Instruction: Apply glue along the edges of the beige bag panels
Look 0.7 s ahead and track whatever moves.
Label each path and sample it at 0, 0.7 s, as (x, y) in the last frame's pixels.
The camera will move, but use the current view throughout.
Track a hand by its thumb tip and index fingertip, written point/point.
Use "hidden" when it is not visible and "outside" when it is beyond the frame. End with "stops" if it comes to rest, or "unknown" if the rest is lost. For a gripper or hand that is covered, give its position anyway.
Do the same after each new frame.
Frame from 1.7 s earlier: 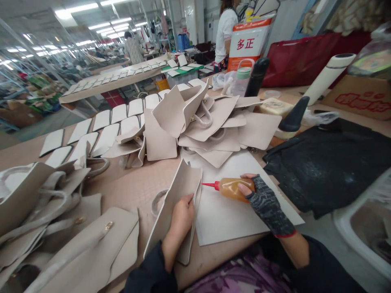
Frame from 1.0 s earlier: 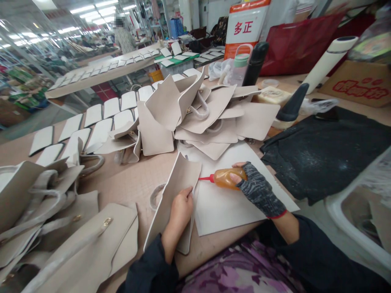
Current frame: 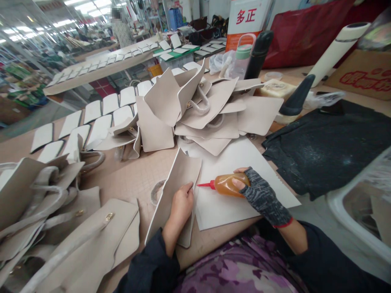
glue squeeze bottle with red nozzle: (230, 185) (229, 210)
right hand: (236, 179)/(237, 173) (234, 203)/(234, 195)

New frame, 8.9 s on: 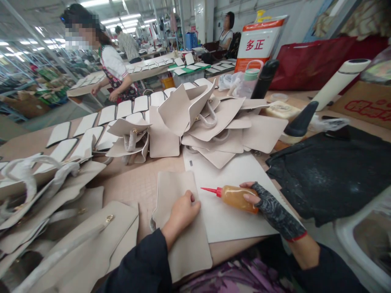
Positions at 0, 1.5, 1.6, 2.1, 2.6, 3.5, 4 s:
glue squeeze bottle with red nozzle: (238, 198) (239, 194) (237, 194) (223, 182) (222, 179) (233, 205) (240, 223)
left hand: (197, 202)/(194, 201) (195, 197)/(193, 196) stops
right hand: (245, 192)/(243, 187) (247, 187)/(245, 184) (244, 186)/(242, 183) (229, 176)/(228, 172) (226, 173)/(225, 170) (237, 195)/(234, 190) (245, 210)/(241, 205)

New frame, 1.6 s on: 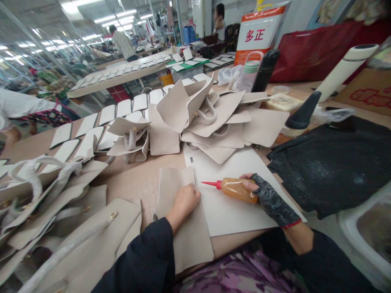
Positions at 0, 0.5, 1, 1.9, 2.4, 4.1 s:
glue squeeze bottle with red nozzle: (237, 189) (223, 177) (222, 174) (233, 200) (241, 216) hidden
left hand: (194, 193)/(194, 193) (193, 192)/(195, 195) (193, 192)/(196, 195) (194, 192)/(195, 196) (194, 191)/(195, 196) (174, 198)/(167, 179)
right hand: (244, 181)/(242, 178) (228, 171)/(228, 167) (226, 168)/(225, 165) (237, 189)/(234, 185) (245, 204)/(241, 200) unknown

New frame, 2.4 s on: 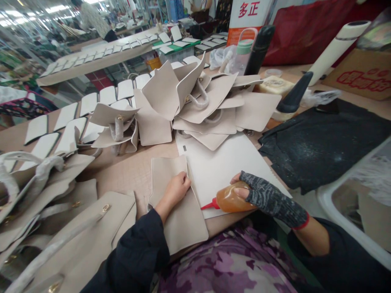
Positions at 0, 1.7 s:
left hand: (187, 179)/(189, 183) (168, 187)/(158, 168)

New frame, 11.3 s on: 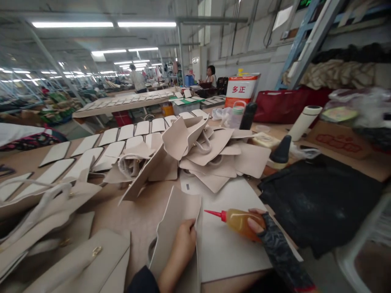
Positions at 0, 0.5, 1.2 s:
glue squeeze bottle with red nozzle: (243, 223) (232, 211) (232, 207)
right hand: (251, 217)/(251, 212) (236, 208)/(239, 201) (236, 205)/(238, 197)

